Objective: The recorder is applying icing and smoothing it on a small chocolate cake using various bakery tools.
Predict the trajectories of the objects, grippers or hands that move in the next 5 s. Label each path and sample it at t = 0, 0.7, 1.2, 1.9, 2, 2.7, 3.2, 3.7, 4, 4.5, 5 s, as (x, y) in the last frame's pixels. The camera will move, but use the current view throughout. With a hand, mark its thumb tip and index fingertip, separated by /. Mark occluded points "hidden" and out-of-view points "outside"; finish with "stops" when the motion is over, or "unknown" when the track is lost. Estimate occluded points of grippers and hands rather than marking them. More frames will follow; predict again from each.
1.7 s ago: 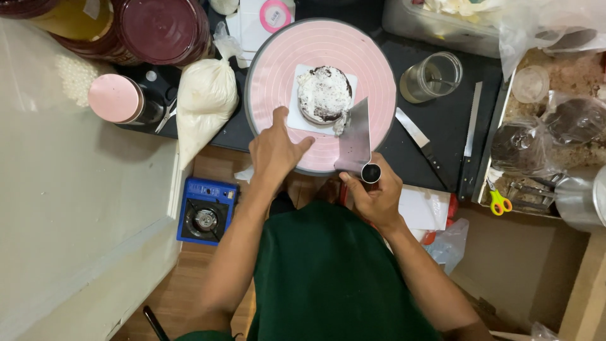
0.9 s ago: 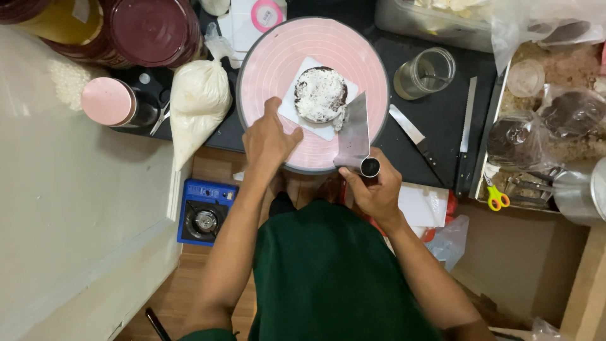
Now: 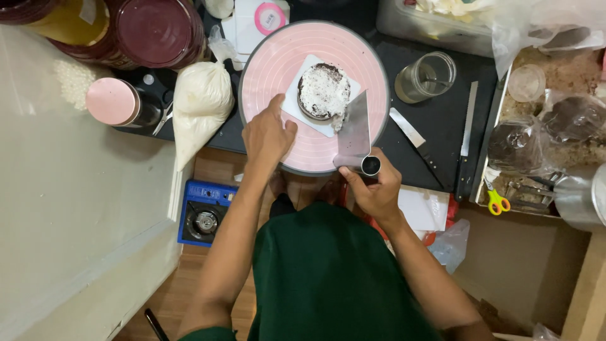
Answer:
metal bench scraper: (355, 134) (355, 126) (351, 132) (371, 154) (358, 157) (267, 152) (289, 163) (304, 167) (308, 170) (305, 170) (303, 170)
black-handled offset spatula: (417, 144) (417, 144) (417, 144) (417, 144) (417, 144) (414, 145) (406, 125) (382, 115) (364, 116) (356, 135) (365, 146)
left hand: (291, 123)/(281, 94) (308, 148)/(307, 132) (298, 140)/(274, 108) (316, 205)/(320, 189) (333, 215)/(335, 189) (230, 140)/(247, 125) (258, 147)/(260, 126) (272, 153)/(275, 133) (279, 155)/(283, 137) (271, 151)/(284, 140) (280, 135)/(306, 139)
right hand: (343, 168)/(349, 159) (341, 159)/(349, 149) (334, 164)/(343, 155) (375, 193)/(378, 170) (362, 197)/(369, 172) (422, 169)/(432, 161) (417, 156)/(426, 142) (406, 138)/(410, 120) (392, 147)/(397, 128) (395, 159)/(383, 148) (396, 163)/(393, 146)

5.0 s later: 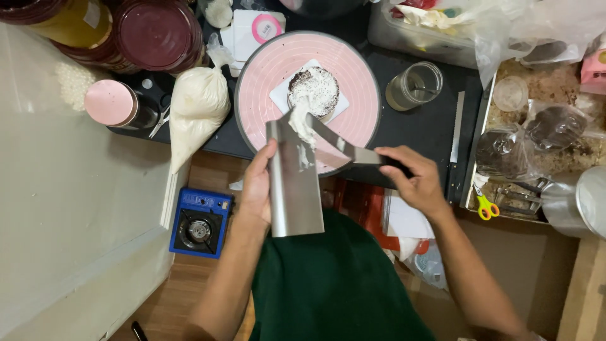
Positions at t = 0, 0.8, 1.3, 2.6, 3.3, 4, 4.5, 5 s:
metal bench scraper: (294, 175) (272, 163) (274, 162) (267, 156) (283, 163) (279, 159) (285, 173) (284, 173)
black-handled offset spatula: (353, 152) (363, 117) (342, 116) (332, 141) (343, 117) (351, 102) (305, 117) (353, 87)
pink cake turntable: (307, 104) (303, 105) (301, 105) (301, 108) (300, 108) (299, 108) stops
small iced chocolate cake on white board: (313, 93) (311, 94) (309, 95) (310, 100) (308, 98) (308, 103) (301, 105) (305, 106)
left hand: (272, 141)/(297, 146) (238, 146)/(250, 131) (242, 147)/(251, 131) (234, 141)/(241, 125) (259, 145)/(260, 140) (255, 145)/(256, 142) (261, 157)/(262, 150) (259, 160)/(261, 151)
right hand: (383, 168)/(379, 152) (409, 130)/(407, 111) (395, 126)/(387, 110) (387, 149)/(383, 132) (404, 132)/(403, 115) (409, 119)/(411, 99) (371, 128)/(371, 112) (417, 79)/(421, 74)

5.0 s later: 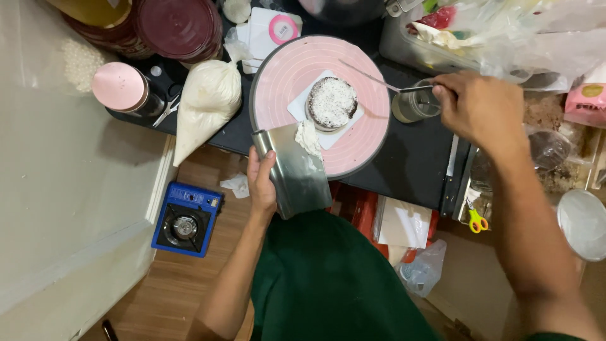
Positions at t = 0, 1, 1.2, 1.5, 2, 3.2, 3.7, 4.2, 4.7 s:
metal bench scraper: (294, 170) (291, 174) (286, 173) (276, 168) (280, 163) (282, 161) (279, 159) (289, 164) (293, 165)
black-handled offset spatula: (392, 88) (379, 91) (358, 104) (373, 99) (376, 96) (374, 109) (361, 116) (377, 110) (385, 102)
left hand: (270, 154)/(272, 145) (265, 159)/(268, 151) (262, 159)/(265, 148) (253, 154)/(253, 141) (253, 151)/(254, 136) (258, 147)/(259, 133) (260, 145)/(259, 135) (267, 149)/(269, 139) (271, 150)/(272, 141)
right hand: (436, 89)/(438, 84) (421, 97)/(422, 85) (396, 114)/(396, 101) (407, 111)/(409, 96) (408, 111)/(410, 97) (410, 119)/(412, 104) (400, 131)/(399, 115) (412, 128)/(414, 112) (415, 125)/(418, 108)

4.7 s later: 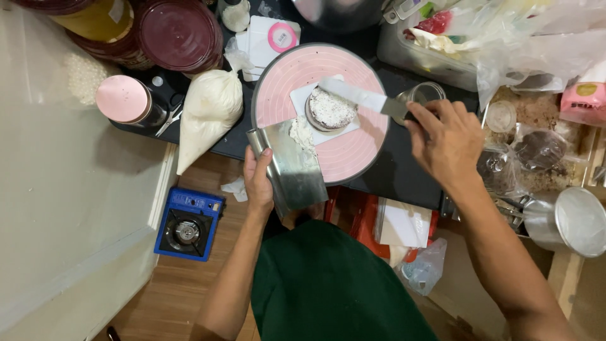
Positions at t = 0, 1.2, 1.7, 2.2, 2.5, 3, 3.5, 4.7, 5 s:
metal bench scraper: (289, 166) (295, 175) (291, 170) (279, 164) (291, 179) (287, 168) (302, 179) (298, 178) (295, 181)
black-handled offset spatula: (378, 102) (378, 76) (357, 86) (353, 100) (374, 78) (364, 115) (361, 109) (355, 91) (360, 80)
left hand: (267, 151)/(268, 143) (276, 159)/(277, 150) (268, 157)/(269, 146) (258, 155)/(258, 146) (269, 167)/(270, 153) (265, 161)/(265, 146) (277, 170)/(278, 152) (274, 168)/(275, 152) (271, 170)/(273, 153)
right hand: (407, 124)/(410, 108) (422, 59)/(434, 64) (394, 68)/(394, 54) (385, 82)/(383, 62) (418, 83)/(423, 72) (401, 125)/(404, 113) (400, 121)/(402, 108) (391, 65)/(395, 61) (396, 50)/(396, 39)

